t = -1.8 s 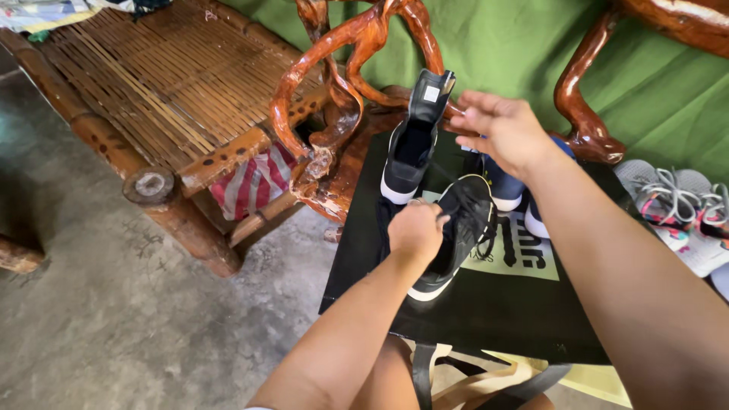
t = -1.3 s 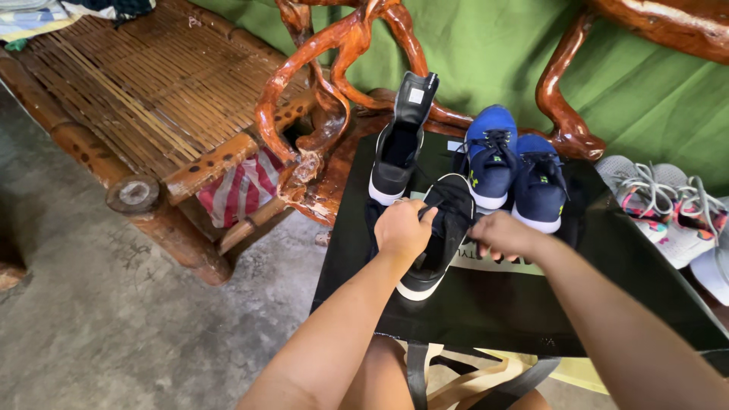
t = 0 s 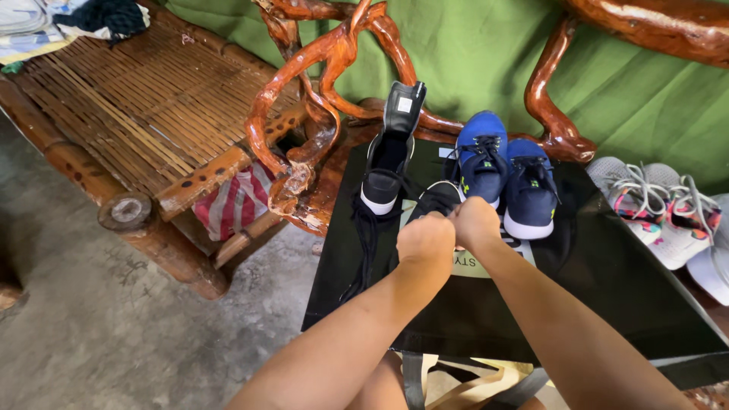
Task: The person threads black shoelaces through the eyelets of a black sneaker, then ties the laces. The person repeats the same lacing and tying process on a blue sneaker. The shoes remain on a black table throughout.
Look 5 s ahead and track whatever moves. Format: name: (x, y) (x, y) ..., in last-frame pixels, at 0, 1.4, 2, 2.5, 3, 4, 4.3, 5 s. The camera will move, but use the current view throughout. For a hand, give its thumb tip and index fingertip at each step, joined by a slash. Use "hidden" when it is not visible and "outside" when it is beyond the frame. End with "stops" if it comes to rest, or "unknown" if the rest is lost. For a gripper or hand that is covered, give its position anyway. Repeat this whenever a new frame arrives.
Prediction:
black sneaker with white sole: (433, 205) (442, 225) (441, 218) (444, 219) (441, 236) (442, 227) stops
black shoelace: (451, 214) (454, 210) (463, 209) (465, 191) (465, 179) (459, 206) (447, 219) (474, 167)
left hand: (453, 246)/(438, 237) (446, 252)/(429, 227) (450, 247)/(432, 225) (454, 233)/(443, 221) (445, 223)/(437, 223) (455, 244)/(433, 234) (453, 245)/(436, 233) (447, 243)/(439, 234)
right hand: (450, 214)/(457, 224) (452, 174)/(460, 196) (479, 172)/(471, 181) (475, 175)/(461, 176) (477, 178)/(463, 169) (462, 208)/(460, 207) (447, 224)/(452, 227) (509, 128)/(501, 135)

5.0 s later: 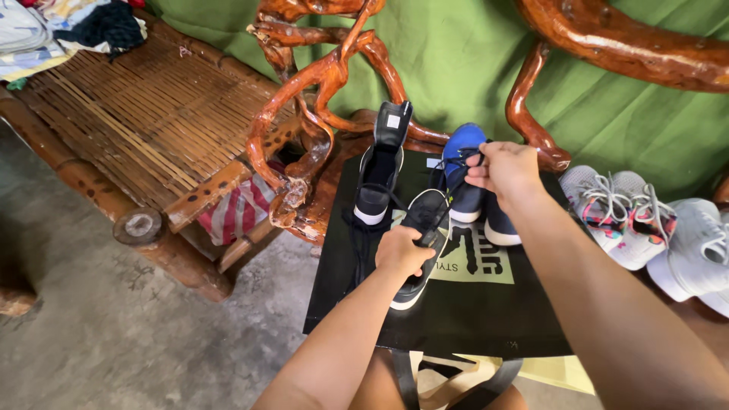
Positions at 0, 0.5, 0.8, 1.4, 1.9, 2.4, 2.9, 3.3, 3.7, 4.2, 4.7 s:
black sneaker with white sole: (424, 237) (421, 241) (421, 238) (420, 237) (414, 256) (415, 255) (414, 251) (425, 247) (424, 249) (412, 255) (419, 268)
black shoelace: (453, 184) (429, 227) (429, 223) (441, 214) (417, 216) (422, 224) (411, 213) (427, 223) (437, 216) (419, 212) (426, 216)
left hand: (431, 253)/(424, 244) (434, 253)/(422, 242) (433, 252)/(430, 246) (427, 248)/(425, 238) (427, 251)/(406, 227) (409, 236)/(408, 222) (395, 237)/(403, 219) (414, 239)/(412, 224) (406, 232)/(407, 222) (412, 196)/(406, 212) (430, 236)/(422, 237)
right hand: (485, 147)/(478, 153) (432, 238)/(437, 239) (433, 218)/(434, 219) (465, 196)/(461, 195) (425, 227)/(440, 211) (437, 245)/(433, 216) (429, 221)/(434, 233) (430, 214)/(433, 226) (464, 184)/(459, 202) (420, 238)/(439, 214) (428, 228)/(433, 229)

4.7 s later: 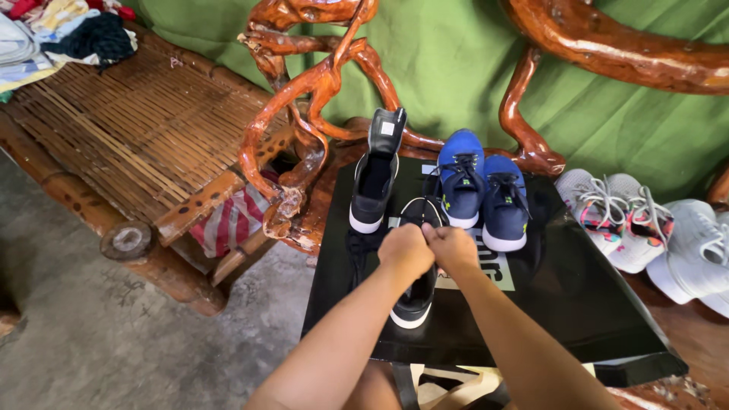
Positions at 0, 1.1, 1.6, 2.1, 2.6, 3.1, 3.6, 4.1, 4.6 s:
black sneaker with white sole: (417, 273) (423, 264) (427, 261) stops
black shoelace: (424, 221) (427, 223) (434, 231) (432, 216) (444, 195) (426, 226) (445, 178) (426, 224) (439, 229)
left hand: (428, 241)/(420, 242) (430, 251)/(421, 243) (431, 253)/(425, 244) (430, 252)/(425, 245) (431, 250)/(426, 248) (430, 252)/(421, 241) (429, 251)/(424, 246) (430, 253)/(422, 241) (435, 250)/(434, 239)
right hand: (426, 233)/(431, 234) (438, 234)/(430, 232) (442, 242)/(453, 244) (448, 199)/(445, 199) (460, 182)/(448, 170) (431, 241)/(441, 236) (481, 144)/(476, 147) (432, 235)/(439, 231) (445, 228)/(441, 230)

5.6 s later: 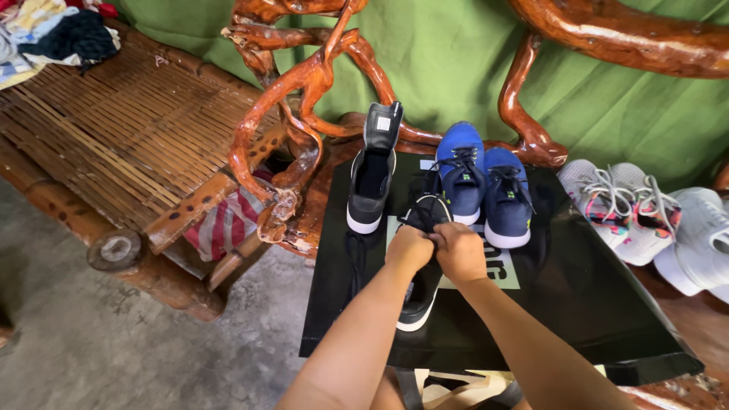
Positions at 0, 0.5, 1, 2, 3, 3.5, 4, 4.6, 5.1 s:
black sneaker with white sole: (424, 269) (420, 259) (417, 265) (418, 259) (425, 245) (406, 243) (419, 245) (419, 260) (425, 265)
black shoelace: (426, 221) (418, 207) (426, 226) (421, 224) (425, 222) (476, 228) (461, 274) (452, 267) (447, 264)
left hand: (428, 242)/(426, 243) (411, 234)/(407, 228) (401, 255)/(403, 228) (408, 227)/(403, 234) (415, 233)/(409, 231) (393, 218)/(388, 223) (401, 234)/(404, 225) (406, 235)/(408, 230) (409, 241)/(416, 232)
right hand: (432, 232)/(435, 225) (411, 167)/(413, 173) (441, 223)/(458, 206) (422, 232)/(420, 235) (435, 205)/(431, 212) (592, 186)/(585, 176) (446, 269)/(472, 256) (426, 227)/(422, 226) (434, 230)/(434, 228)

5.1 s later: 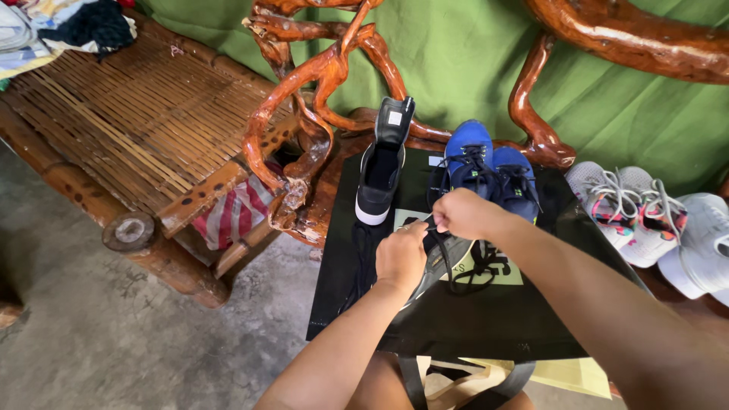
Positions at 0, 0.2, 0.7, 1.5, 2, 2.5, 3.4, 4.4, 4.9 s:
black sneaker with white sole: (435, 260) (438, 259) (435, 261) (455, 250) (444, 261) (453, 258) (452, 261) (439, 258) (433, 260)
black shoelace: (456, 260) (455, 258) (452, 252) (472, 233) (460, 249) (481, 247) (485, 250) (468, 259) (456, 245)
left hand: (419, 236)/(426, 227) (420, 237)/(431, 228) (426, 241)/(434, 233) (428, 243)/(445, 232) (435, 241)/(453, 231) (439, 241)/(456, 233) (448, 234)/(463, 229) (429, 240)/(448, 232) (429, 233)/(448, 228)
right hand: (443, 226)/(443, 224) (448, 229)/(447, 226) (447, 241)/(470, 231) (531, 172)/(523, 176) (467, 243)/(465, 235) (512, 217)/(501, 196) (480, 234)/(472, 222) (461, 236)/(469, 245) (464, 228)/(466, 235)

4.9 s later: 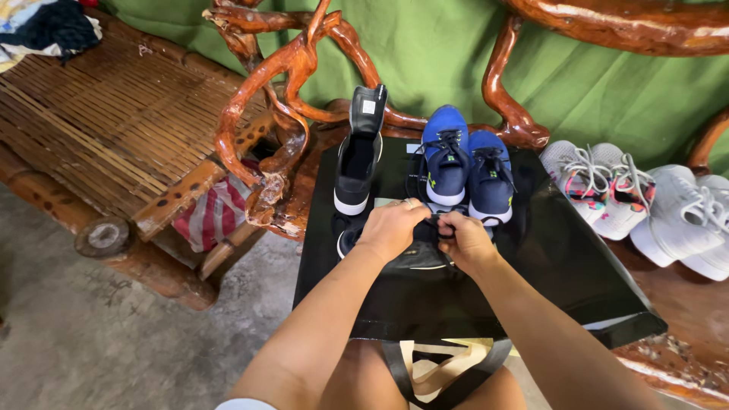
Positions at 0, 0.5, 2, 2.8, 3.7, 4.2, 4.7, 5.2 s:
black sneaker with white sole: (415, 248) (414, 249) (409, 252) (428, 237) (434, 228) (428, 226) (427, 231) (426, 236)
black shoelace: (437, 232) (436, 236) (443, 242) (453, 233) (455, 232) (454, 222) (456, 230) (459, 233)
left hand: (410, 221)/(427, 216) (415, 227)/(422, 222) (417, 223)/(426, 220) (414, 221)/(424, 219) (422, 213)/(437, 208) (416, 210)/(430, 209) (423, 216)/(438, 213) (427, 217)/(438, 216)
right hand: (445, 216)/(447, 222) (431, 227)/(428, 234) (447, 221)/(447, 220) (480, 209)/(484, 200) (500, 197)/(489, 172) (526, 174)/(535, 173) (482, 196)/(478, 192) (462, 212)/(448, 199)

